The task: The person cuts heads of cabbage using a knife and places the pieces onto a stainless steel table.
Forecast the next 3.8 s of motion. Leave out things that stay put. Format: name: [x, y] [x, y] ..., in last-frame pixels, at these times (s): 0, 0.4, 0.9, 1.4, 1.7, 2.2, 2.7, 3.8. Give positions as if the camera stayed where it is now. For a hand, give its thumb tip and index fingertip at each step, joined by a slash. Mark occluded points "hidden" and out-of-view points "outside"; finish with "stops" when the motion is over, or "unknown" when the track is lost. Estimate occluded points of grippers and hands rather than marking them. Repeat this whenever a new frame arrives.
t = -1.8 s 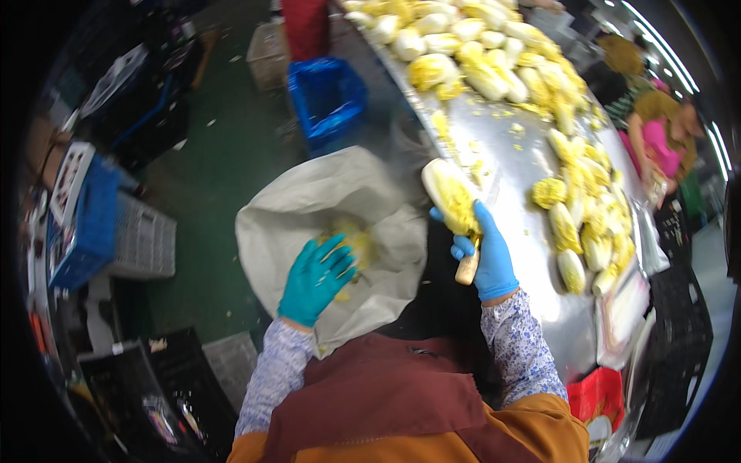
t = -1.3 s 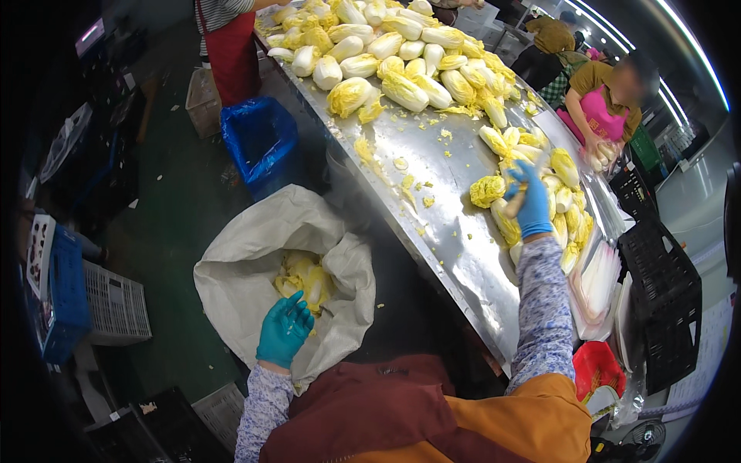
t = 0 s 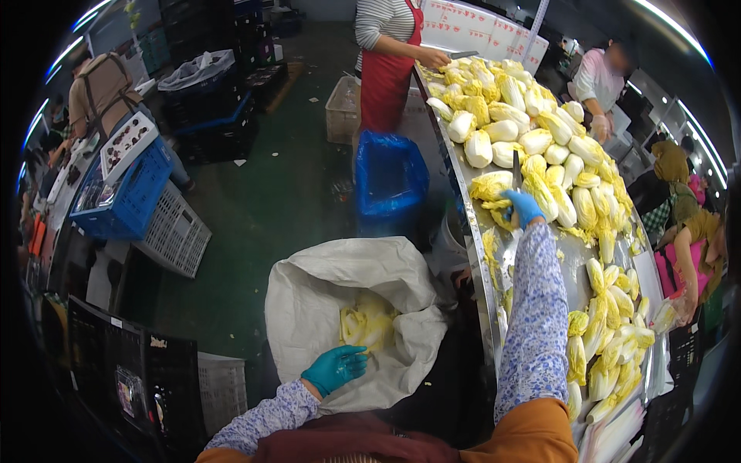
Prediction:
knife with wooden handle: [516, 176] [532, 214] [560, 253] [539, 242] [496, 251] [397, 266] [350, 311] [347, 332]
leafy yellow napa cabbage: [491, 185] [491, 185] [514, 225] [507, 244] [511, 259] [347, 301] [340, 349] [334, 358]
bunch of loose cabbage leaves: [500, 212] [508, 264] [513, 291] [506, 290] [511, 299] [360, 338] hidden [373, 313]
left hand: [346, 349]/[361, 349] [342, 338]/[347, 329] [496, 220]/[541, 206] [500, 256]/[508, 231] [527, 275]/[519, 261] [362, 312]/[362, 290] [345, 357]/[339, 315] [342, 351]/[347, 340]
right hand: [503, 192]/[506, 196] [522, 246]/[521, 241] [538, 285]/[540, 274] [526, 262]/[520, 264] [535, 269]/[511, 263] [378, 299]/[387, 285] [343, 341]/[349, 331] [345, 360]/[351, 350]

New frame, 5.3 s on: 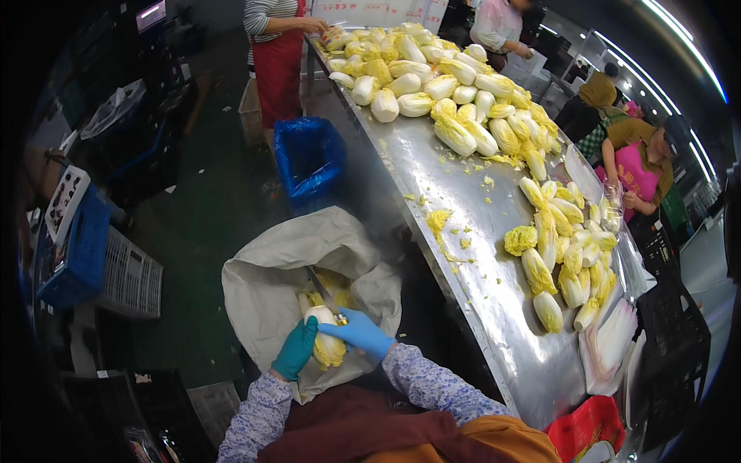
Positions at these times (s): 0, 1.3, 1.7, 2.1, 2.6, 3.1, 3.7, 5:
knife with wooden handle: [323, 291] [329, 294] [332, 296] [341, 284] [334, 320] [338, 302] [316, 335] [319, 294]
leafy yellow napa cabbage: [324, 335] [316, 330] [319, 335] [319, 328] [321, 322] [316, 339] [307, 347] [317, 355]
left hand: [311, 321]/[320, 319] [311, 315]/[318, 307] [313, 320]/[325, 311] [312, 311]/[317, 304] [295, 315]/[311, 307] [318, 336]/[327, 325] [322, 352]/[319, 331] [331, 365]/[338, 344]
right hand: [320, 328]/[326, 315] [325, 328]/[332, 312] [329, 332]/[337, 324] [336, 320]/[341, 313] [324, 335]/[336, 310] [338, 331]/[332, 321] [341, 341]/[337, 332] [323, 321]/[328, 317]

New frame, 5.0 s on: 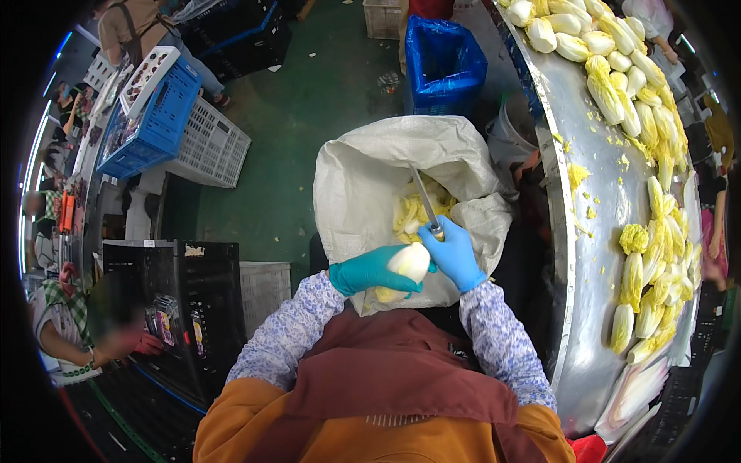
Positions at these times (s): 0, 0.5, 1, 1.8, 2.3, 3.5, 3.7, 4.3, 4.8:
knife with wooden handle: [426, 204] [445, 213] [435, 215] [424, 210] [467, 191] [436, 238] [450, 216] [469, 208] [444, 209]
leafy yellow napa cabbage: [404, 271] [416, 238] [409, 248] [399, 251] [394, 243] [409, 222] [428, 227] [390, 248] [408, 253]
left hand: [417, 288]/[430, 266] [402, 222]/[415, 218] [419, 240]/[426, 226] [400, 227]/[419, 229] [399, 223]/[412, 223] [409, 219]/[410, 204] [411, 226]/[412, 214] [379, 228]/[410, 230] [414, 248]/[427, 235]
right hand: [420, 234]/[425, 231] [430, 244]/[436, 236] [425, 254]/[430, 232] [417, 246]/[425, 227] [443, 228]/[441, 221] [419, 245]/[433, 216] [441, 241]/[447, 225] [468, 220]/[478, 217] [430, 248]/[431, 241]

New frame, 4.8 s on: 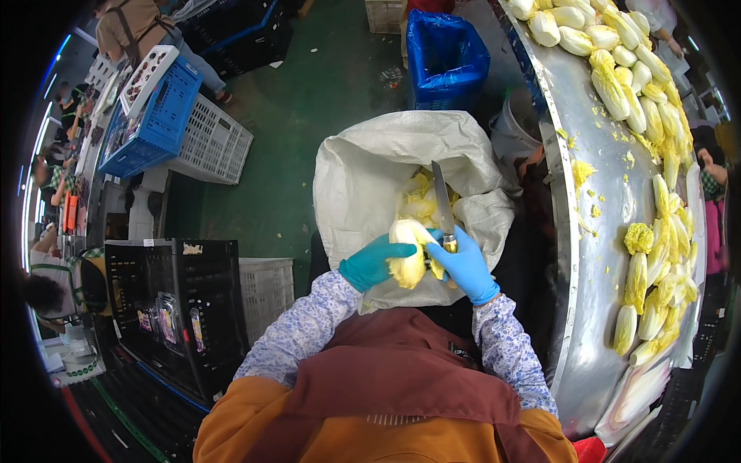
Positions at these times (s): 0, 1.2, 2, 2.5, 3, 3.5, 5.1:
knife with wooden handle: [443, 206] [683, 287] [609, 84] [557, 135] [436, 204] [408, 244] [419, 247]
leafy yellow napa cabbage: [406, 251] [667, 257] hidden hidden hidden hidden hidden
large pale napa cabbage: [610, 94] [610, 94] [605, 85] [516, 127] [402, 236] [396, 242] [391, 266]
left hand: [413, 247]/[427, 232] [431, 230]/[462, 235] [421, 234]/[436, 236] [451, 225]/[443, 165] [416, 246]/[409, 205] [413, 270]/[395, 221] [402, 287]/[397, 246]
right hand: [429, 246]/[431, 239] [676, 272]/[669, 265] [603, 110]/[623, 103] [539, 146]/[541, 155] [443, 230]/[445, 216] [438, 262]/[443, 252] [438, 265]/[443, 256]

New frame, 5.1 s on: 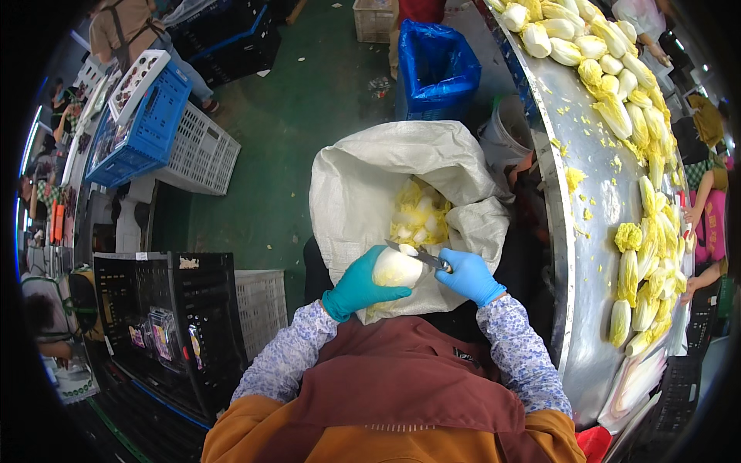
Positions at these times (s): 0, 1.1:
knife with wooden handle: [419, 255] [426, 220]
large pale napa cabbage: [395, 274] [407, 257]
left hand: [407, 295]/[399, 254] [398, 238]/[408, 224]
right hand: [438, 271]/[443, 263] [415, 262]/[423, 242]

